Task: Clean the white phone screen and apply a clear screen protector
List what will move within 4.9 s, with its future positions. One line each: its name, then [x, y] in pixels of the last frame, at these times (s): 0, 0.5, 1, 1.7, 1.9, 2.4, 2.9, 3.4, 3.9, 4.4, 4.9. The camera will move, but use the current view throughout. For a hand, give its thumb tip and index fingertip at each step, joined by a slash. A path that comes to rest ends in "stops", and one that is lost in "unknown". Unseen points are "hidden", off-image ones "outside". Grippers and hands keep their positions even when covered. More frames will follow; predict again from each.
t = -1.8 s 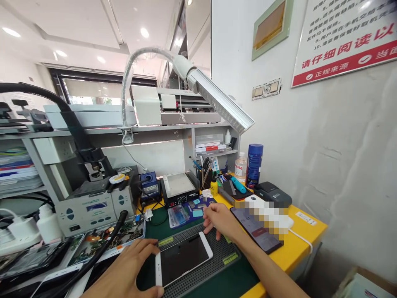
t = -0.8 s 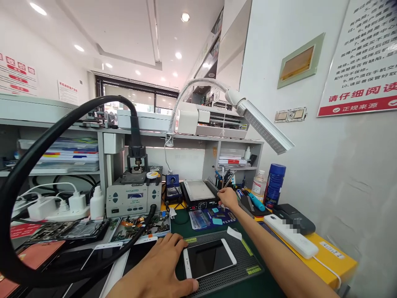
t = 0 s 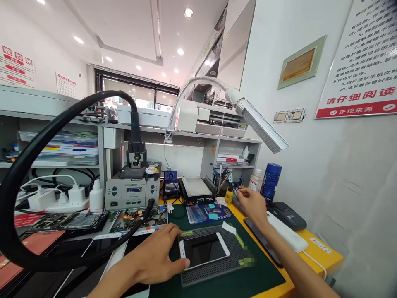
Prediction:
clear screen protector: [234, 197] [213, 212] [209, 233] [209, 239] [208, 238] [206, 239] stops
left hand: [185, 260]/[184, 235] [173, 227]/[177, 219] [190, 255]/[192, 223] [188, 257]/[191, 228] [188, 256]/[190, 228] [183, 254]/[186, 225] [185, 257]/[187, 228] [187, 258]/[189, 229] [186, 259]/[190, 230] [185, 260]/[190, 232] [184, 259]/[188, 229]
right hand: [238, 191]/[237, 194] [230, 205]/[232, 209] [221, 215]/[223, 217] [220, 219]/[222, 222] [220, 219]/[222, 223] [231, 240]/[217, 220] [233, 256]/[219, 225] [233, 258]/[220, 227] [233, 259]/[221, 229] [233, 260]/[221, 231] [233, 258]/[219, 227]

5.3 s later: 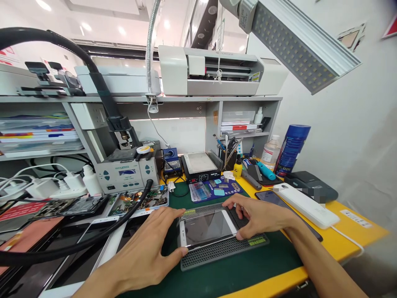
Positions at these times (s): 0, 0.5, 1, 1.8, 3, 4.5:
left hand: [182, 246]/[186, 213] [181, 249]/[187, 215] [182, 250]/[187, 215] [181, 251]/[189, 216] [180, 253]/[188, 231] [181, 249]/[189, 231]
right hand: [241, 241]/[226, 208] [241, 242]/[227, 209] [241, 244]/[227, 209] [241, 243]/[227, 210] [241, 242]/[227, 210] [230, 226]/[226, 210]

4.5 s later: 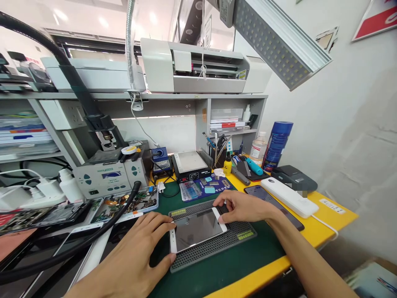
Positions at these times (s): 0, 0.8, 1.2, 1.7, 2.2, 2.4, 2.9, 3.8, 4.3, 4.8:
left hand: [170, 251]/[179, 231] [171, 251]/[179, 230] [169, 251]/[178, 225] [170, 255]/[177, 223] [169, 256]/[177, 232] [169, 255]/[178, 232] [170, 253]/[178, 230] [165, 239]/[177, 228] [171, 244]/[180, 224] [187, 251]/[191, 215]
right hand: [219, 223]/[216, 207] [220, 223]/[216, 207] [220, 224]/[215, 208] [220, 225]/[214, 208] [211, 200]/[209, 198] [205, 221]/[199, 206] [218, 246]/[200, 212] [214, 247]/[201, 213] [216, 246]/[200, 213] [218, 248]/[201, 213]

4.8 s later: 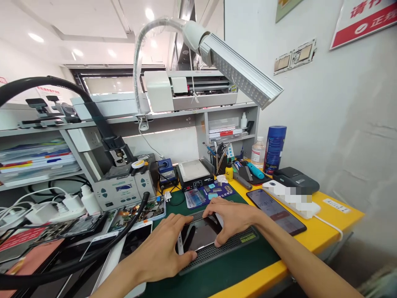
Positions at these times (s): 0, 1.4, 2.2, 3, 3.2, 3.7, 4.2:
clear screen protector: [200, 233] [200, 234] [201, 232] [201, 232] [201, 232] [201, 228] [199, 215]
left hand: [192, 253]/[195, 219] [182, 254]/[188, 221] [182, 253]/[187, 221] [182, 251]/[187, 221] [182, 251]/[188, 221] [180, 247]/[185, 221] [173, 234]/[175, 207]
right hand: [220, 249]/[204, 218] [223, 245]/[206, 216] [232, 241]/[215, 213] [228, 240]/[215, 214] [229, 241]/[214, 213] [230, 236]/[214, 210] [221, 216]/[209, 188]

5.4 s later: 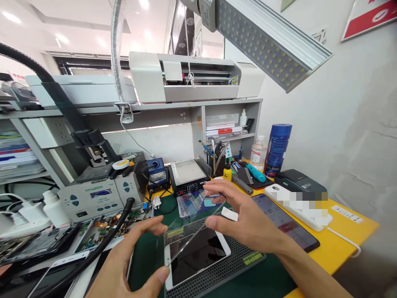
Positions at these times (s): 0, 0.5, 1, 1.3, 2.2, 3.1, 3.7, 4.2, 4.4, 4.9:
clear screen protector: [189, 228] [190, 227] [193, 225] [198, 238] [197, 252] stops
left hand: [158, 261]/[157, 219] [160, 260]/[157, 220] [161, 260]/[157, 220] [164, 272]/[167, 230] [168, 283]/[177, 238] [168, 287]/[177, 243] [170, 285]/[179, 256] [169, 288]/[180, 258] [169, 289]/[178, 260] [170, 293]/[175, 263]
right hand: [208, 222]/[205, 188] [212, 218]/[206, 188] [222, 211]/[213, 183] [233, 246]/[213, 201] [235, 257]/[208, 221] [233, 256]/[210, 227] [233, 267]/[213, 227] [227, 200]/[227, 199] [225, 213]/[224, 206] [227, 219]/[228, 216]

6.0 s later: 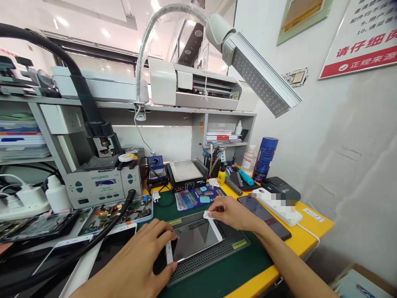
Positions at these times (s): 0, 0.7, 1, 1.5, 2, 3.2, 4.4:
small white cleaning wipe: [208, 215] [211, 220] [214, 227] [215, 233] [216, 234] [208, 216] [208, 217]
right hand: [208, 213]/[208, 217] [211, 219]/[212, 224] [215, 227]/[215, 230] [218, 235]/[217, 236] [219, 236]/[218, 237] [209, 214]/[211, 217] [209, 214]/[209, 219]

